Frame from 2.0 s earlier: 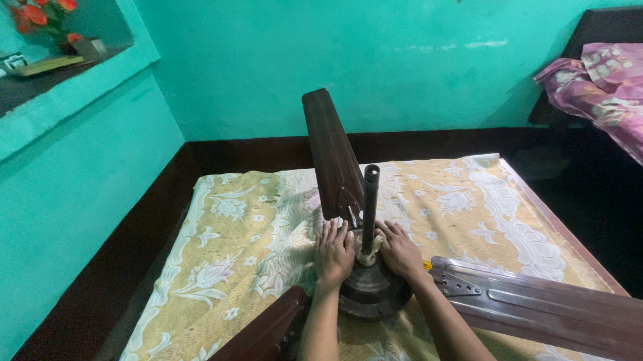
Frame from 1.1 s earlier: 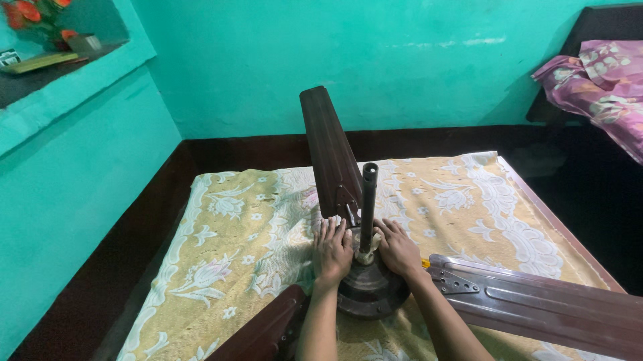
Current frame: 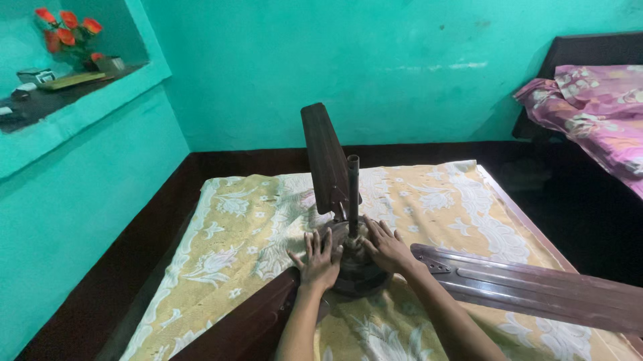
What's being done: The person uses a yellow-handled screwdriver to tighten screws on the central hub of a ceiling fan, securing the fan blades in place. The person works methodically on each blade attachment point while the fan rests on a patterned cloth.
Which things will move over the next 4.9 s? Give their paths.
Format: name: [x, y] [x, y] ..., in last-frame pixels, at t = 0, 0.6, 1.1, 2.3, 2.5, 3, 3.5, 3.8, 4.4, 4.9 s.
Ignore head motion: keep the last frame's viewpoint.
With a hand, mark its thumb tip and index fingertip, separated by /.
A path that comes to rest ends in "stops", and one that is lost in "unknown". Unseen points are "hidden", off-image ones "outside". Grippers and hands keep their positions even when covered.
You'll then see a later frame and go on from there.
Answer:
yellow-handled screwdriver: [404, 249] [404, 249] hidden [404, 190] [409, 218] [421, 235] [417, 222] stops
left hand: [344, 247]/[328, 227] [346, 207]/[336, 189] [348, 230]/[344, 222] [341, 227]/[334, 213] [337, 239]/[325, 225] [414, 238]/[419, 232] [412, 231]/[413, 223] [414, 230]/[414, 219] [414, 231]/[413, 210] [413, 227]/[414, 210]
right hand: [363, 240]/[367, 215] [372, 231]/[371, 202] [382, 240]/[376, 228] [411, 203]/[406, 188] [421, 224]/[411, 208] [423, 230]/[424, 232] [412, 196]/[417, 181] [408, 191]/[420, 192] [407, 186]/[421, 193] [405, 184]/[420, 192]

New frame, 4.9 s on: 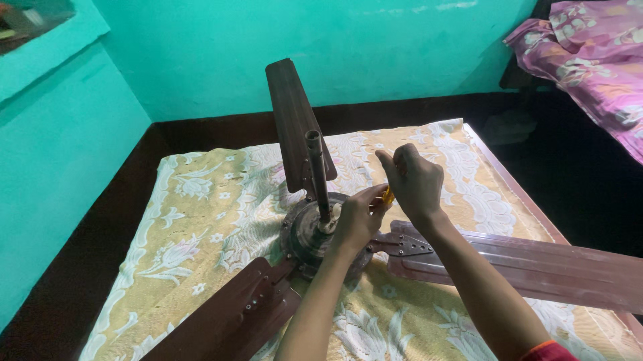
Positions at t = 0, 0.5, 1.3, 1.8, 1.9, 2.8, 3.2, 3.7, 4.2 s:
yellow-handled screwdriver: [388, 198] [386, 196] [380, 195] [378, 195] [377, 199] [382, 191] [376, 190] [377, 187] [381, 186]
left hand: [389, 204]/[390, 184] [385, 203]/[389, 185] [390, 200]/[389, 187] [385, 197]/[381, 197] [392, 207]/[383, 185] [379, 255]/[368, 195] [378, 249]/[371, 200] [354, 231]/[362, 197] [351, 231]/[367, 203]
right hand: [379, 155]/[397, 164] [374, 161]/[395, 162] [374, 179]/[376, 143] [366, 161]/[366, 148] [373, 159]/[368, 146] [387, 152]/[391, 159] [365, 158]/[361, 142] [369, 169]/[378, 142] [370, 174]/[388, 145]

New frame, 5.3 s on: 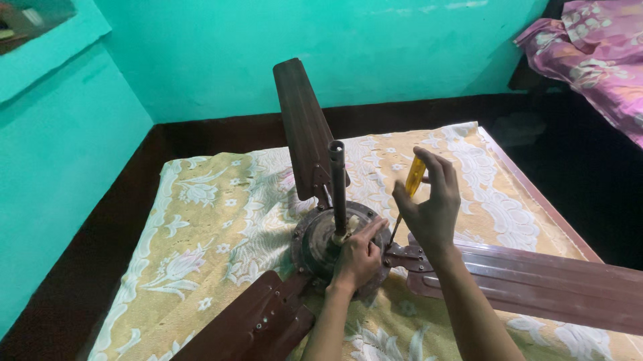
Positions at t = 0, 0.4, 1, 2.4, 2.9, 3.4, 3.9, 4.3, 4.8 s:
yellow-handled screwdriver: [407, 198] [402, 201] [396, 203] [393, 204] [396, 203] [392, 200] [393, 199] [390, 203] [391, 205]
right hand: [399, 183]/[417, 152] [406, 179]/[421, 150] [398, 178]/[404, 155] [392, 179]/[398, 156] [385, 180]/[403, 156] [375, 192]/[391, 159] [374, 193]/[394, 158] [391, 183]/[391, 151] [389, 183]/[388, 156]

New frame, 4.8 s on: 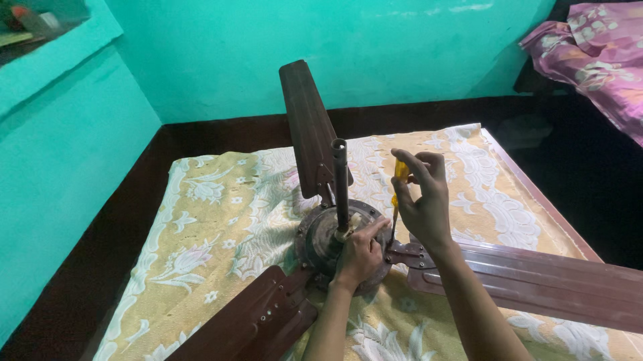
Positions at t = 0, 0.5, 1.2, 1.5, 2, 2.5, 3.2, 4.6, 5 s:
right hand: [395, 178]/[394, 151] [392, 175]/[401, 141] [385, 180]/[400, 148] [396, 174]/[408, 135] [391, 176]/[395, 145] [399, 175]/[414, 141] [387, 184]/[409, 150] [394, 175]/[415, 138] [390, 177]/[405, 145]

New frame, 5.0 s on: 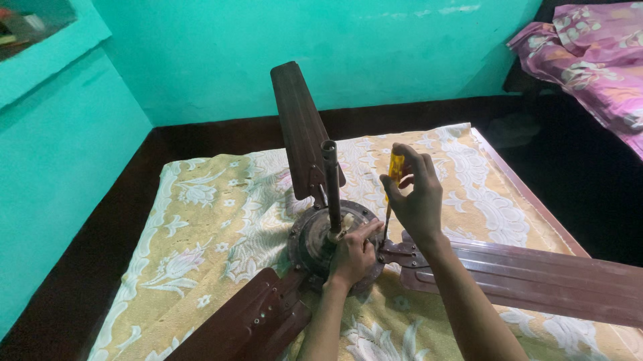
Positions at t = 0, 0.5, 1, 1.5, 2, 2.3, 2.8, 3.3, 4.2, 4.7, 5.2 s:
yellow-handled screwdriver: [390, 195] [396, 195] [396, 199] [389, 196] [388, 195] [383, 198] [382, 197] [385, 199] [371, 197] [377, 200] [383, 204]
left hand: [366, 243]/[381, 220] [367, 241]/[381, 221] [368, 240]/[382, 222] [369, 238]/[381, 216] [392, 200]/[388, 185] [391, 200]/[389, 180] [393, 193]/[389, 179] [394, 194]/[390, 181] [381, 196]/[367, 183] [387, 202]/[375, 186] [391, 205]/[380, 190]
right hand: [382, 177]/[397, 145] [385, 176]/[401, 147] [385, 178]/[405, 154] [385, 180]/[399, 151] [381, 181]/[391, 146] [383, 179]/[385, 146] [382, 181]/[382, 151] [384, 179]/[399, 147] [389, 244]/[388, 235] [401, 228]/[395, 225] [393, 220]/[392, 218]

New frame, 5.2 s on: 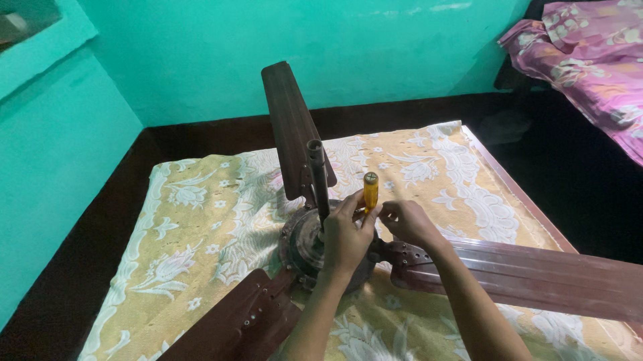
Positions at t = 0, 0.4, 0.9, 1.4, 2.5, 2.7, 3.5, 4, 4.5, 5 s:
yellow-handled screwdriver: [371, 204] [377, 210] [381, 205] [380, 205] [376, 204] [374, 204] [375, 208] [382, 219] [375, 218] hidden
left hand: [379, 205]/[368, 189] [383, 216]/[376, 194] [387, 212]/[380, 187] [386, 211]/[379, 186] [381, 210]/[378, 192] [379, 211]/[376, 189] [385, 249]/[369, 210] [375, 274]/[371, 226] [374, 269]/[371, 227] [376, 267]/[371, 229]
right hand: [383, 218]/[382, 216] [371, 245]/[368, 242] [370, 243]/[368, 236] [372, 244]/[369, 235] [373, 188]/[378, 161] [370, 187]/[377, 165] [368, 163]/[373, 162] [386, 166]/[395, 189] [375, 172]/[376, 158] [366, 169]/[374, 169]

